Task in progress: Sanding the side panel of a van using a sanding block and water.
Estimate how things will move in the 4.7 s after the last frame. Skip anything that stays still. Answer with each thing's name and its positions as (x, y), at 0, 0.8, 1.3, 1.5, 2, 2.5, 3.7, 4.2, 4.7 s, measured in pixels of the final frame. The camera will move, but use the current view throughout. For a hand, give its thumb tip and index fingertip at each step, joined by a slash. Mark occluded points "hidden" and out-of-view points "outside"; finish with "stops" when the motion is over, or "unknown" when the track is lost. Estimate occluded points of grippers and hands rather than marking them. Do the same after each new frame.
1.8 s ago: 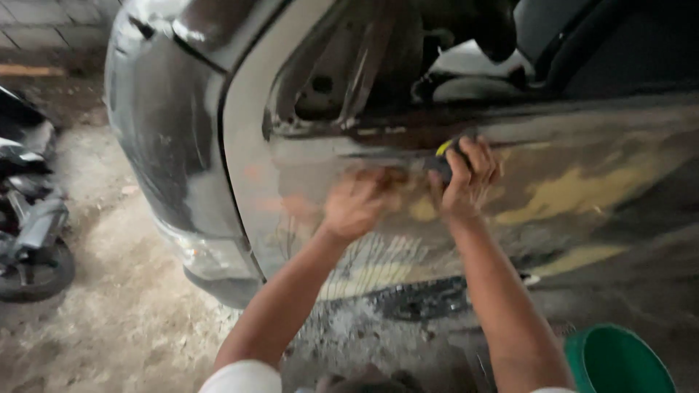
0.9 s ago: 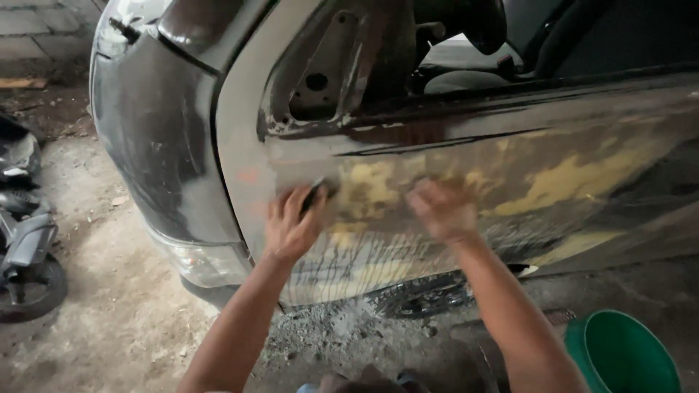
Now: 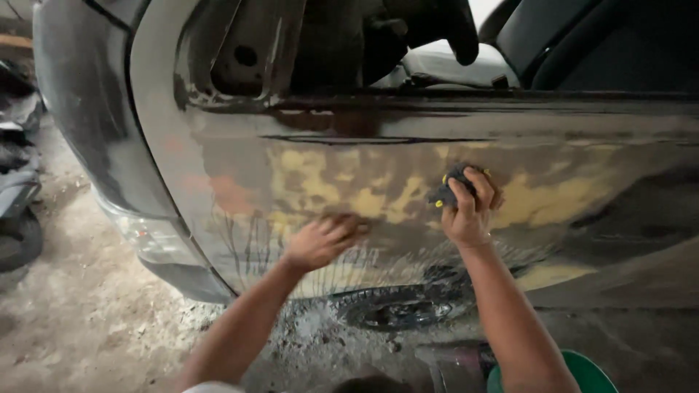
small black sanding block: (356, 228) (370, 156) (250, 145) (263, 192) (227, 219) (219, 216) (217, 134) (223, 107) (226, 107)
dark gray and yellow rag: (452, 188) (449, 191) (388, 182) (293, 138) (190, 177) (192, 177) (245, 105) (253, 112) (250, 109)
left hand: (352, 242)/(373, 226) (368, 184)/(381, 163) (258, 170)/(260, 152) (248, 207)/(260, 188) (230, 229)/(237, 219) (230, 228)/(240, 214) (216, 158)/(221, 132) (220, 137)/(224, 113) (218, 135)/(223, 107)
right hand: (448, 188)/(450, 183) (444, 199)/(450, 186) (393, 189)/(386, 178) (294, 144)/(276, 138) (196, 194)/(181, 182) (202, 199)/(183, 186) (255, 108)/(242, 84) (266, 112)/(249, 91) (266, 108)/(249, 86)

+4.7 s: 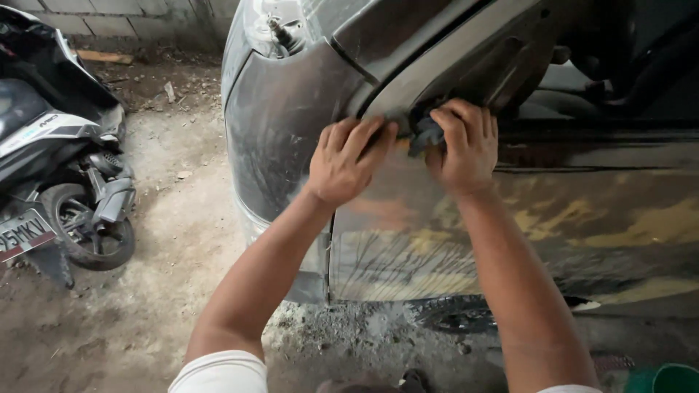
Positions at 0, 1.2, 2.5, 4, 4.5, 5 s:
small black sanding block: (391, 129) (381, 205) (388, 168) (362, 223) (357, 222) (364, 209)
left hand: (374, 154)/(393, 130) (365, 226)/(378, 210) (367, 184)/(382, 164) (354, 233)/(364, 220) (348, 233)/(356, 219) (350, 224)/(362, 207)

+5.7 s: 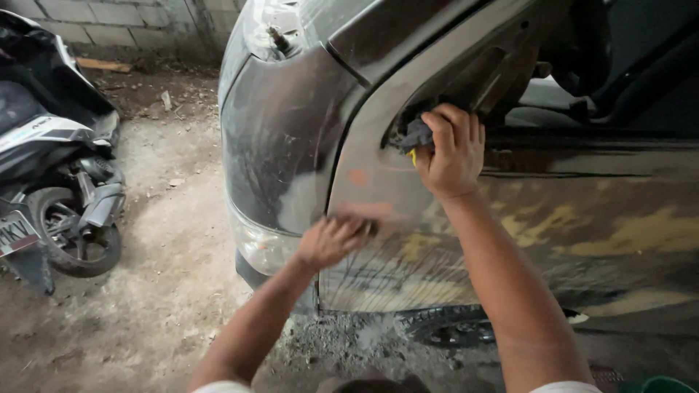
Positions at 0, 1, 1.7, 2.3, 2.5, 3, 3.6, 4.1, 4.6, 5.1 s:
small black sanding block: (368, 227) (395, 228) (402, 140) (423, 197) (406, 248) (399, 256) (415, 221) (395, 216) (390, 206) (404, 231)
dark gray and yellow rag: (416, 136) (472, 131) (468, 138) (466, 146) (471, 141) (468, 142) (475, 149) (447, 184) (494, 218) (427, 281)
left hand: (346, 244)/(372, 231) (380, 238)/(393, 223) (397, 179)/(409, 163) (406, 223)/(416, 205) (391, 265)/(407, 256) (385, 269)/(395, 261) (398, 237)/(406, 226) (376, 236)/(394, 224) (378, 238)/(387, 207) (396, 248)/(401, 231)
right hand: (424, 133)/(425, 118) (473, 131)/(475, 119) (467, 137)/(474, 127) (467, 151)/(475, 130) (467, 147)/(481, 126) (469, 143)/(477, 131) (475, 152)/(487, 133) (440, 197)/(436, 185) (485, 220)/(500, 210) (425, 273)/(425, 253)

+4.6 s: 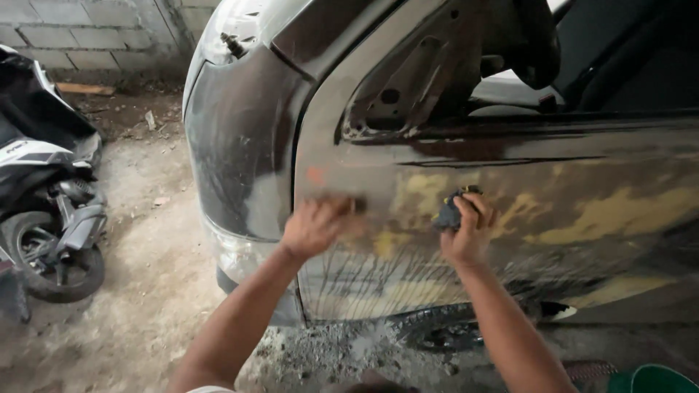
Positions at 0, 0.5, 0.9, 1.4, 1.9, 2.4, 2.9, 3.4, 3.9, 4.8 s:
small black sanding block: (354, 205) (367, 228) (344, 265) (341, 265) (366, 272) (385, 244) (363, 190) (352, 186) (323, 253) (325, 243)
dark gray and yellow rag: (453, 210) (398, 278) (362, 291) (331, 295) (357, 295) (318, 286) (306, 184) (306, 179) (300, 180) (312, 151)
left hand: (344, 237)/(351, 206) (360, 245)/(363, 228) (347, 275)/(343, 249) (335, 298)/(323, 263) (366, 308)/(367, 299) (307, 292)/(305, 276) (305, 188)/(290, 154) (311, 188)/(300, 158) (299, 188)/(288, 160) (314, 163)/(316, 133)
right hand: (446, 213)/(456, 201) (396, 270)/(395, 251) (357, 268)/(351, 258) (340, 269)/(340, 261) (365, 273)/(365, 271) (384, 245)/(383, 236) (372, 203)/(370, 193) (362, 212)/(352, 198) (367, 224)/(358, 210) (349, 255)/(335, 244)

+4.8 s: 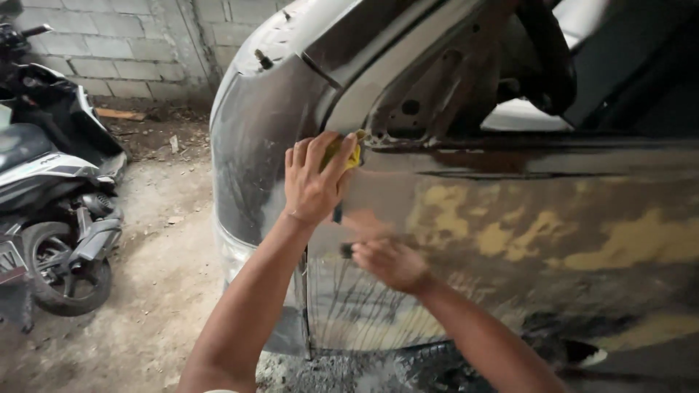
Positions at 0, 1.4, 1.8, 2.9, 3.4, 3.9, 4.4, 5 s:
small black sanding block: (349, 251) (329, 259) (348, 245) (408, 202) (417, 199) (452, 184) (472, 182) (395, 189)
dark gray and yellow rag: (348, 155) (345, 131) (355, 133) (341, 124) (338, 127) (336, 131) stops
left hand: (349, 167)/(355, 137) (351, 144)/(346, 117) (357, 143)/(351, 118) (357, 124)/(342, 105) (351, 123)/(337, 105) (349, 123)/(333, 107) (354, 128)/(340, 111) (350, 132)/(335, 115)
right hand: (373, 264)/(360, 252) (350, 262)/(342, 255) (330, 249)/(324, 236) (447, 212)/(428, 211) (414, 233)/(408, 221) (443, 206)/(443, 201) (451, 218)/(446, 203) (398, 219)/(397, 206)

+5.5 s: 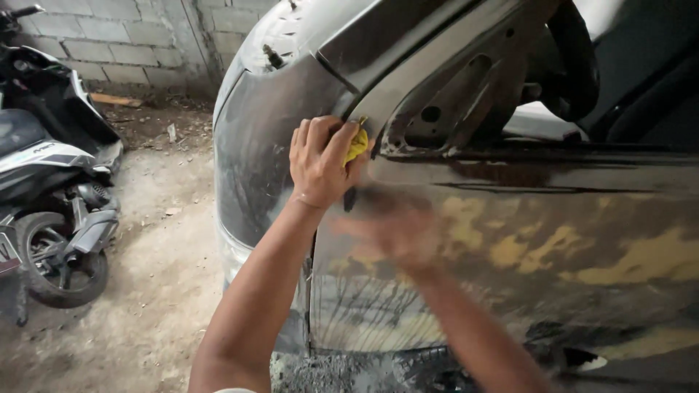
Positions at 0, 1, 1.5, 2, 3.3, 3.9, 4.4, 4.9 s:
small black sanding block: (374, 198) (365, 161) (359, 134) (412, 137) (441, 99) (414, 117) hidden hidden
dark gray and yellow rag: (355, 145) (307, 143) (315, 145) (428, 64) (391, 71) (358, 200) (353, 230) (347, 246)
left hand: (367, 140)/(354, 121) (315, 136)/(302, 123) (318, 141)/(306, 128) (432, 68)/(431, 43) (398, 77)/(388, 61) (362, 192)/(361, 175) (351, 232)/(352, 224) (345, 253)/(350, 239)
right hand: (350, 252)/(343, 243) (370, 155)/(376, 137) (388, 135)/(382, 125) (407, 157)/(414, 146) (438, 110)/(444, 94) (425, 131)/(426, 115) (378, 160)/(369, 136) (359, 215)/(352, 185)

